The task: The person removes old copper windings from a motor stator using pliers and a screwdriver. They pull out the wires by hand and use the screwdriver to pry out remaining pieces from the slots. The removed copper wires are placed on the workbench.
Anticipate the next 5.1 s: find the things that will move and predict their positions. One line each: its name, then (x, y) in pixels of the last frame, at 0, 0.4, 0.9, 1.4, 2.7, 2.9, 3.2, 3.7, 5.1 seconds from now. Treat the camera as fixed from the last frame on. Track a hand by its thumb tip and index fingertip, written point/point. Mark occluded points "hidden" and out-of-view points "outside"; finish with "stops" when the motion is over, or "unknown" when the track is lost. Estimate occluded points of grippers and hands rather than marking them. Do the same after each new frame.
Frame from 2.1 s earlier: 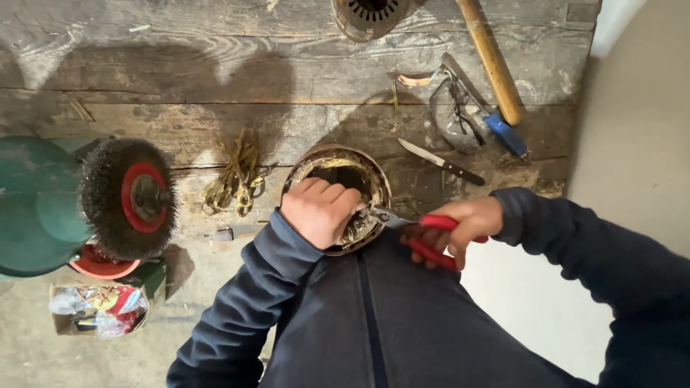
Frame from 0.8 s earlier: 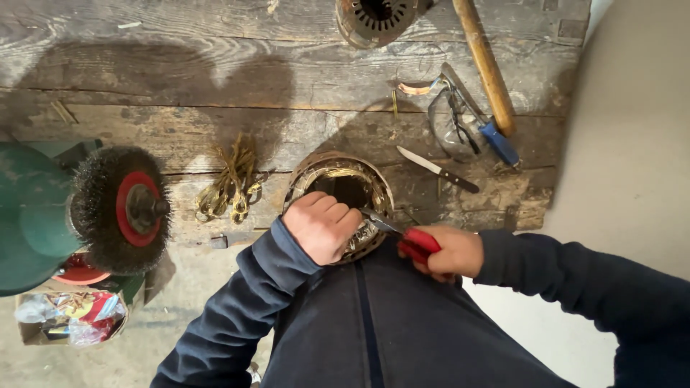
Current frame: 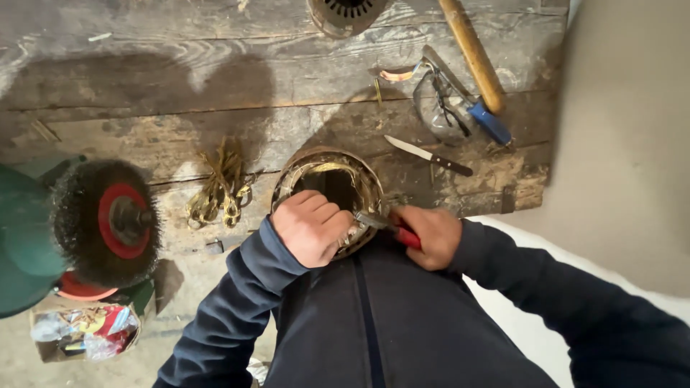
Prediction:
red-handled pliers: (396, 230) (394, 237) (410, 235) (413, 234) (394, 235) (385, 242) (395, 259) (371, 225) (365, 158)
round motor stator with windings: (328, 203) (326, 203) (328, 203) (330, 204) (335, 205) (327, 206) (339, 211) (322, 226) (322, 226)
copper wire bundle: hidden hidden hidden hidden (361, 210) (356, 214) (360, 230) (289, 186) (260, 157)
left hand: (346, 229)/(342, 224) (356, 233)/(337, 227) (353, 221)/(336, 223) (340, 221)/(318, 233) (341, 228)/(313, 239) (331, 231)/(319, 236) (346, 254)/(353, 195) (297, 198)/(289, 197) (280, 186)/(268, 179)
right hand: (408, 251)/(394, 216) (408, 255)/(390, 214) (440, 263)/(400, 254) (448, 261)/(407, 256) (408, 257)/(396, 232) (401, 259)/(388, 230) (410, 270)/(396, 243) (396, 245)/(378, 198) (391, 162)/(348, 133)

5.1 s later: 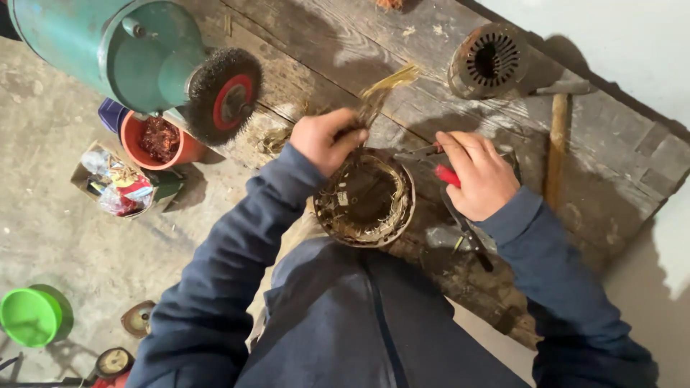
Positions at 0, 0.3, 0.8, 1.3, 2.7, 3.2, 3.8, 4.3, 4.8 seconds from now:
red-handled pliers: (438, 164) (445, 171) (424, 125) (391, 125) (392, 136) (390, 110) (404, 125) (415, 118) (415, 118)
copper wire bundle: (369, 106) (340, 103) (311, 100) (330, 96) (319, 101) (271, 51) (294, 109) (442, 176) (387, 263)
left hand: (365, 136)/(360, 126) (343, 137)/(338, 126) (331, 126)/(330, 122) (342, 120)/(339, 118) (334, 121)/(338, 127) (296, 74)/(303, 75) (310, 123)/(318, 135) (428, 200)/(419, 196) (372, 255)/(372, 248)
right hand: (454, 183)/(441, 135) (456, 189)/(449, 143) (438, 134)/(427, 96) (396, 128)/(379, 115) (403, 149)/(385, 143) (403, 122)/(370, 105) (418, 127)/(412, 97) (431, 239)/(467, 201) (409, 271)/(402, 257)

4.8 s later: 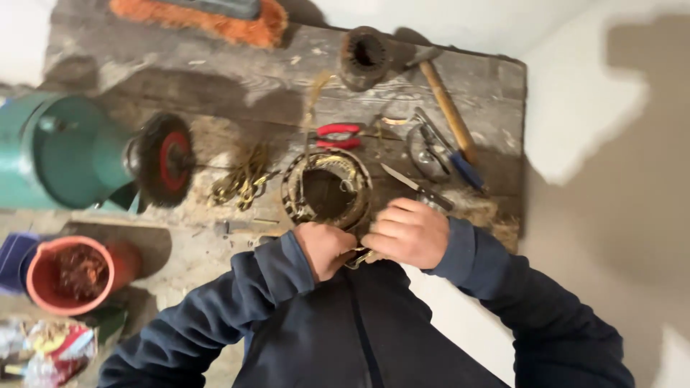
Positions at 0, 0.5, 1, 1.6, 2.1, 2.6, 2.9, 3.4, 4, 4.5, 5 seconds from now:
round motor stator with windings: (327, 191) (327, 191) (327, 191) (327, 191) (327, 191) (327, 191) (327, 191) (327, 191) (327, 191) (313, 205) (316, 204)
copper wire bundle: (360, 254) (318, 266) (327, 251) (343, 254) (342, 253) (267, 223) (217, 220) (272, 199) (219, 200) hidden hidden
copper wire bundle: (309, 116) (309, 116) (309, 116) (309, 116) (309, 116) (309, 116) (309, 116) (309, 116) (309, 116) (309, 116) (305, 138)
left hand: (346, 258)/(343, 252) (299, 255)/(314, 258) (299, 251)/(309, 240) (325, 239)/(331, 232) (333, 264)/(319, 263) (245, 231)/(251, 224) (218, 223)/(221, 216) (255, 225)/(267, 223) (215, 209)/(220, 208) (284, 185)/(280, 165) (301, 178)/(300, 166)
right hand: (379, 248)/(368, 239) (329, 272)/(335, 256) (341, 255)/(351, 270) (354, 260)/(360, 273) (351, 256)/(359, 240) (377, 231)/(380, 245) (379, 211)/(385, 205) (297, 224)/(302, 172) (382, 191)/(384, 186) (301, 173)/(304, 151) (294, 160)/(297, 162)

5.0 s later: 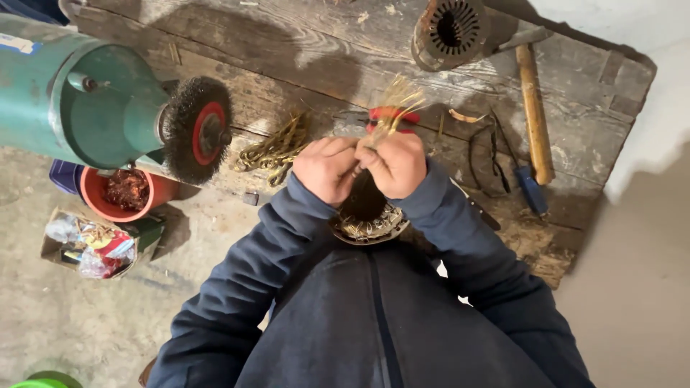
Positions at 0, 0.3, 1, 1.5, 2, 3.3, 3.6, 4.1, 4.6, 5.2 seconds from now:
copper wire bundle: (379, 127) (409, 143) (535, 189) (607, 227) (502, 251) (404, 251) (408, 240) (414, 229) (403, 243) (368, 256)
left hand: (362, 163)/(363, 150) (372, 174)/(370, 164) (445, 222)/(449, 227) (488, 224)/(513, 201) (436, 279)/(425, 272) (386, 255)/(389, 257) (392, 251)/(394, 245) (391, 242)/(417, 219) (376, 240)/(373, 253) (367, 257)/(368, 264)
right hand: (359, 149)/(362, 150) (373, 158)/(373, 159) (548, 182)/(530, 186) (662, 223)/(633, 221) (463, 247)/(451, 244) (415, 249)/(405, 245) (423, 230)/(408, 234) (435, 219)/(422, 230) (410, 257)/(427, 219) (389, 250)/(365, 248)

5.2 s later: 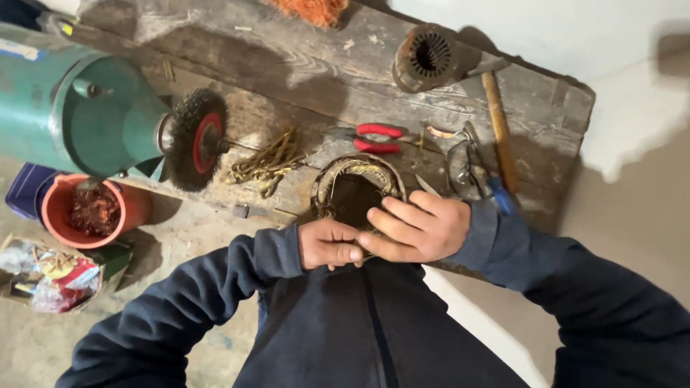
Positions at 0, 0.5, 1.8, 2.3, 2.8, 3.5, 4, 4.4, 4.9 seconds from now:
copper wire bundle: (364, 244) (366, 238) (366, 270) (355, 266) (278, 151) hidden hidden hidden hidden
left hand: (360, 255)/(360, 265) (342, 242)/(353, 228) (341, 275)/(348, 262) (324, 266)/(342, 251) (275, 169)/(265, 139) (332, 188)/(360, 165) (356, 192)/(359, 181) (357, 212)/(355, 200) (357, 218)/(359, 204)
right hand: (384, 238)/(363, 233) (385, 240)/(393, 257) (382, 256)/(392, 277) (373, 260)/(385, 290) (372, 205)/(394, 162) (357, 222)/(365, 191) (354, 211)/(369, 207) (361, 204)/(370, 211) (367, 211)/(375, 217)

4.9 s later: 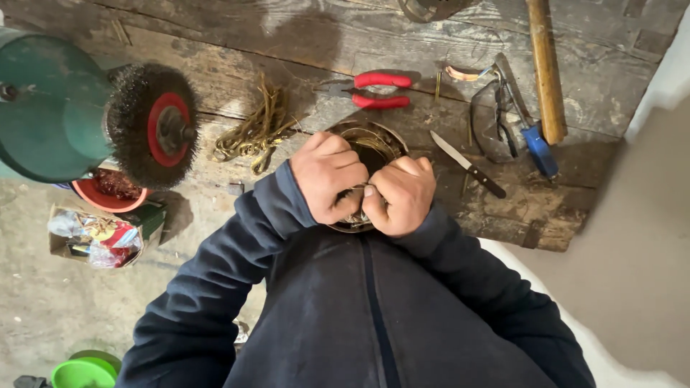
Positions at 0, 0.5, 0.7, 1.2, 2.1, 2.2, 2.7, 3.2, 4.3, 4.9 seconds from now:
red-handled pliers: (374, 91) (374, 91) (374, 91) (374, 91) (374, 91) (374, 91) (389, 98) (518, 165) (456, 195) (447, 190)
copper wire bundle: (361, 192) (367, 192) (367, 195) (368, 198) (369, 183) (365, 180) (341, 166) (358, 180) (358, 149) (354, 151)
left hand: (356, 199)/(358, 183) (362, 194)/(360, 183) (363, 199)/(361, 188) (363, 201)/(364, 189) (358, 178)/(367, 172) (381, 197)/(389, 192) (333, 176)/(326, 166) (364, 213)/(380, 181) (423, 181)/(410, 98) (417, 181)/(416, 140)
right hand: (368, 189)/(379, 195) (370, 186)/(377, 191) (371, 190)/(382, 199) (370, 190)/(384, 198) (417, 109)/(426, 93) (398, 108)/(412, 77) (392, 116)/(405, 84) (504, 171)/(493, 157) (465, 190)/(459, 148) (455, 179)/(447, 142)

